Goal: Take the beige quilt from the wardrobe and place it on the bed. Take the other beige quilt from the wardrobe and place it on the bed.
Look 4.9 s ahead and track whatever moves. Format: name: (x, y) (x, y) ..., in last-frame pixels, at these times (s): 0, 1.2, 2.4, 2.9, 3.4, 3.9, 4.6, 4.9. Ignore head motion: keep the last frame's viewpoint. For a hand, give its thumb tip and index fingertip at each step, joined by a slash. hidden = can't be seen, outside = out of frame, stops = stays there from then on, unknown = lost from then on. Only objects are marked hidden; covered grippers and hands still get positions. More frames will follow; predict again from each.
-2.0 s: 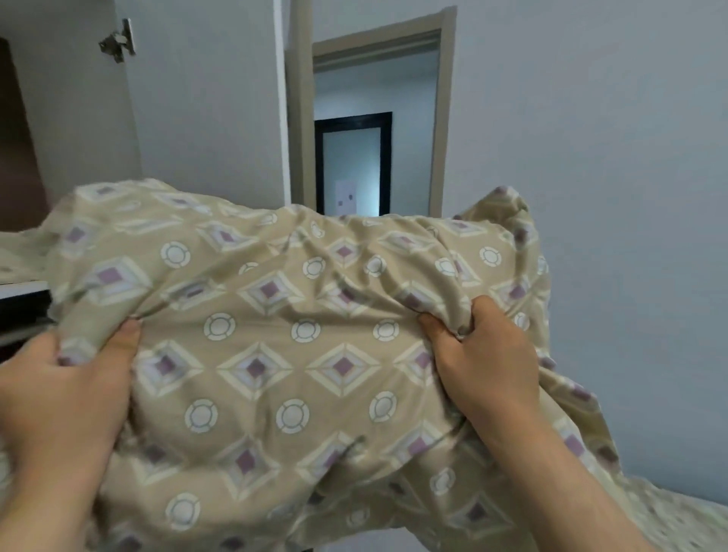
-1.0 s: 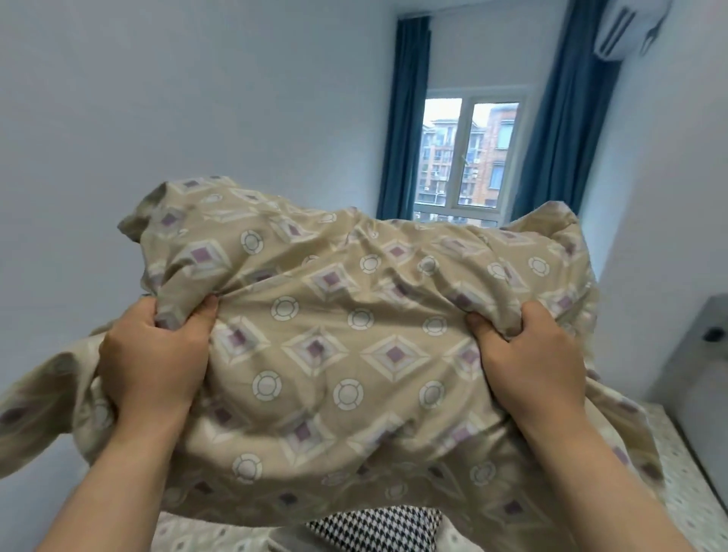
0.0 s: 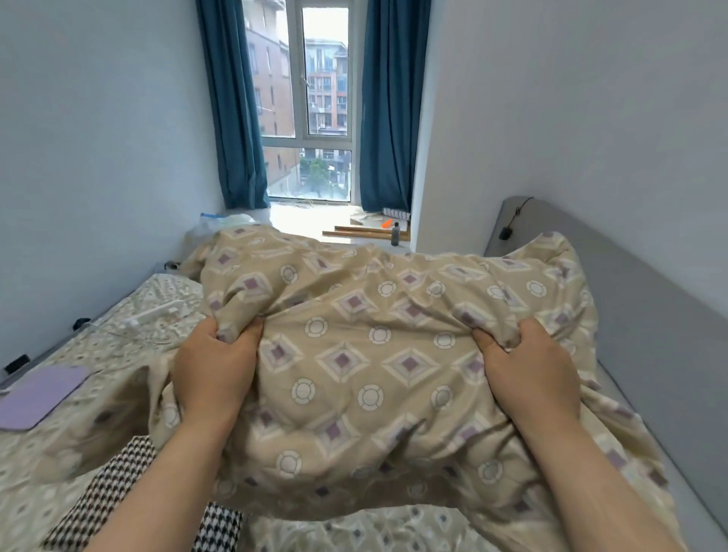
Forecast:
beige patterned quilt: (375, 376) (382, 526) (350, 435) hidden hidden hidden hidden hidden
left hand: (250, 313)/(233, 345) (333, 503)/(324, 520) (267, 276)/(264, 269) outside unknown
right hand: (476, 321)/(510, 347) (439, 511)/(455, 527) (339, 285)/(357, 266) (111, 250)/(134, 203) unknown

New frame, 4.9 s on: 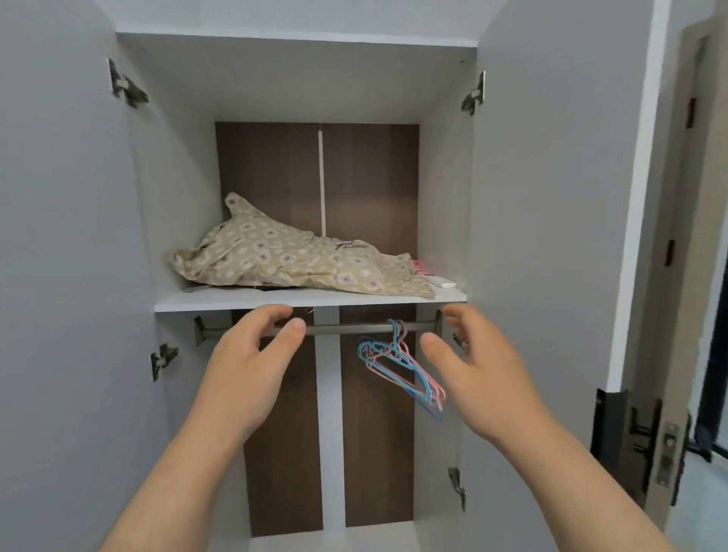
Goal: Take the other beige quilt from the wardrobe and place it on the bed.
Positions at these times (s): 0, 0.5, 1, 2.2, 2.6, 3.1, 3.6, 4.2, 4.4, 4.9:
beige patterned quilt: (296, 259) (296, 259) (296, 259) (298, 266) (296, 261) (301, 248) (300, 289) (276, 331) (272, 360) (324, 526)
left hand: (297, 318)/(297, 303) (267, 272)/(264, 265) (256, 242)/(247, 237) (265, 241)/(243, 247) (251, 229)/(243, 236) (239, 205)/(231, 219) (218, 239)/(207, 256) (194, 271)/(186, 286) (198, 292)/(186, 308) (261, 371)/(252, 388)
right hand: (425, 333)/(435, 300) (362, 275)/(374, 257) (327, 250)/(343, 242) (337, 245)/(358, 257) (336, 235)/(357, 240) (355, 212)/(381, 215) (367, 246)/(395, 252) (355, 276)/(396, 280) (356, 309)/(399, 320) (486, 526)/outside

